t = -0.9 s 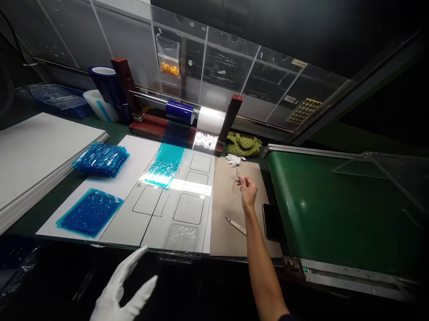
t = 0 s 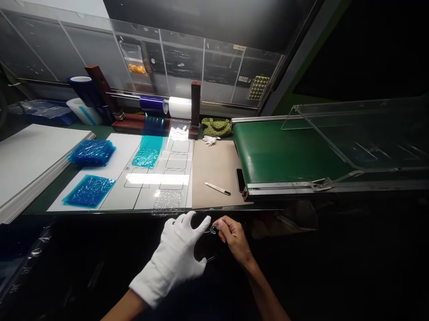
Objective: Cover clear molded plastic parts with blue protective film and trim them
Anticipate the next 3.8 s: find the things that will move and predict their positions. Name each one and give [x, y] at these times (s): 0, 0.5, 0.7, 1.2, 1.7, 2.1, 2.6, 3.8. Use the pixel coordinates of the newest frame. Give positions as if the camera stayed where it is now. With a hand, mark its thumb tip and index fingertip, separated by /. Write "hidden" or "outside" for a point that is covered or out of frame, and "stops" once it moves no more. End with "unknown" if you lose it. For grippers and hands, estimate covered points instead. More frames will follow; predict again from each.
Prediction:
clear molded plastic case: [206, 243] [218, 249] [225, 248] [216, 254] [166, 247] [139, 248] [151, 258] [192, 291]
white trimming knife: [217, 188] [217, 188] [217, 188] [217, 188] [217, 188] [215, 188] [208, 211] [208, 285]
small clear plastic scrap: [214, 229] [227, 237] [233, 235] [254, 240] hidden hidden hidden hidden
left hand: [204, 253]/[209, 217] [217, 262]/[223, 223] [223, 262]/[226, 224] [212, 271]/[219, 225] [157, 231]/[175, 217] [124, 246]/[156, 228] [163, 282]/[152, 223] outside/[205, 240]
right hand: [218, 220]/[212, 228] [232, 225]/[225, 236] [234, 227]/[230, 238] [255, 236]/[254, 239] [280, 224]/[278, 227] [213, 191]/[213, 188] [202, 208]/[198, 213] outside/[203, 298]

